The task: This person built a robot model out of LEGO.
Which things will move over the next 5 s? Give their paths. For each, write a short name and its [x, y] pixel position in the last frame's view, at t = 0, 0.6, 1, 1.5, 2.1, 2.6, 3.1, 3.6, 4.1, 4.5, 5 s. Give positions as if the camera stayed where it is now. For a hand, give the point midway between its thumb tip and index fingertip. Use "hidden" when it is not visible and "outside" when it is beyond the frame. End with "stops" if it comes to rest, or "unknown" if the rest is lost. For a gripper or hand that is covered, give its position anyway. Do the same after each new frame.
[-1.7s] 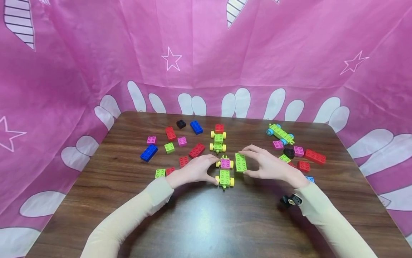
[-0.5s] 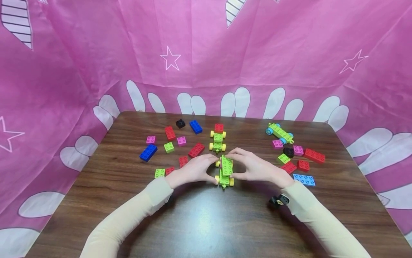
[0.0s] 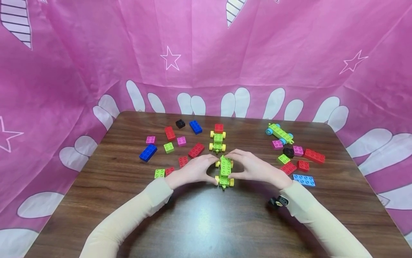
small red square brick: [303, 166] [303, 166] [303, 166] [303, 166] [303, 166] [303, 166] [303, 166] [303, 166] [303, 165] [303, 165] [292, 155]
right hand: [230, 169] [230, 170] [230, 170] [230, 163] [230, 163] [231, 163] [246, 154] [299, 153] [309, 167] [309, 166] [298, 157]

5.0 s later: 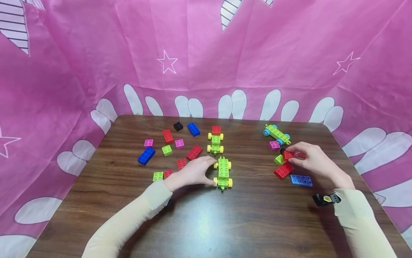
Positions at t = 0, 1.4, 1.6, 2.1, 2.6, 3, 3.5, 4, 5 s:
small red square brick: [288, 155] [237, 156] [232, 156] [226, 159] [224, 160] stops
right hand: [294, 157] [240, 159] [235, 160] [229, 162] stops

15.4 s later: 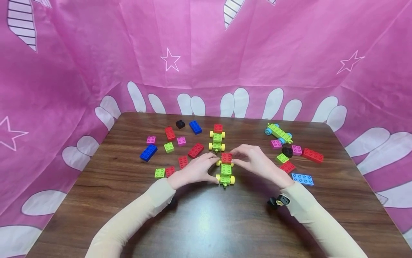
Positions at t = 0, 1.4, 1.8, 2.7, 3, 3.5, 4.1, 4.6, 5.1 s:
lime green rectangular brick: [226, 169] [241, 166] [245, 161] [250, 152] [252, 150] [252, 147] stops
green toy car with yellow wheels: [225, 173] [240, 170] [244, 166] [250, 156] [251, 154] [251, 151] stops
small red square brick: [227, 158] [242, 155] [245, 151] [250, 143] [252, 141] [252, 137] stops
light blue rectangular brick: [303, 179] [303, 179] [303, 179] [301, 181] [301, 182] [296, 185] [279, 189] [255, 181] [237, 178]
left hand: [224, 172] [239, 169] [242, 166] [248, 158] [249, 156] [248, 154] [230, 158] [213, 159] [204, 159]
right hand: [235, 160] [282, 157] [304, 167] [314, 185] [314, 188] [309, 189] [292, 193] [267, 187] [249, 183]

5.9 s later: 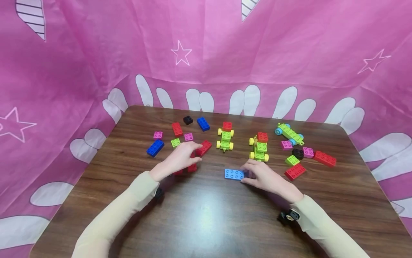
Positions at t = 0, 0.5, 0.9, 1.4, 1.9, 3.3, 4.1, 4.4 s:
long red brick: [203, 148] [203, 148] [205, 148] [205, 147] [208, 147] [221, 165] [223, 167] [223, 168]
left hand: [206, 154] [210, 148] [211, 149] [211, 150] [213, 149] [226, 167] [228, 169] [229, 169]

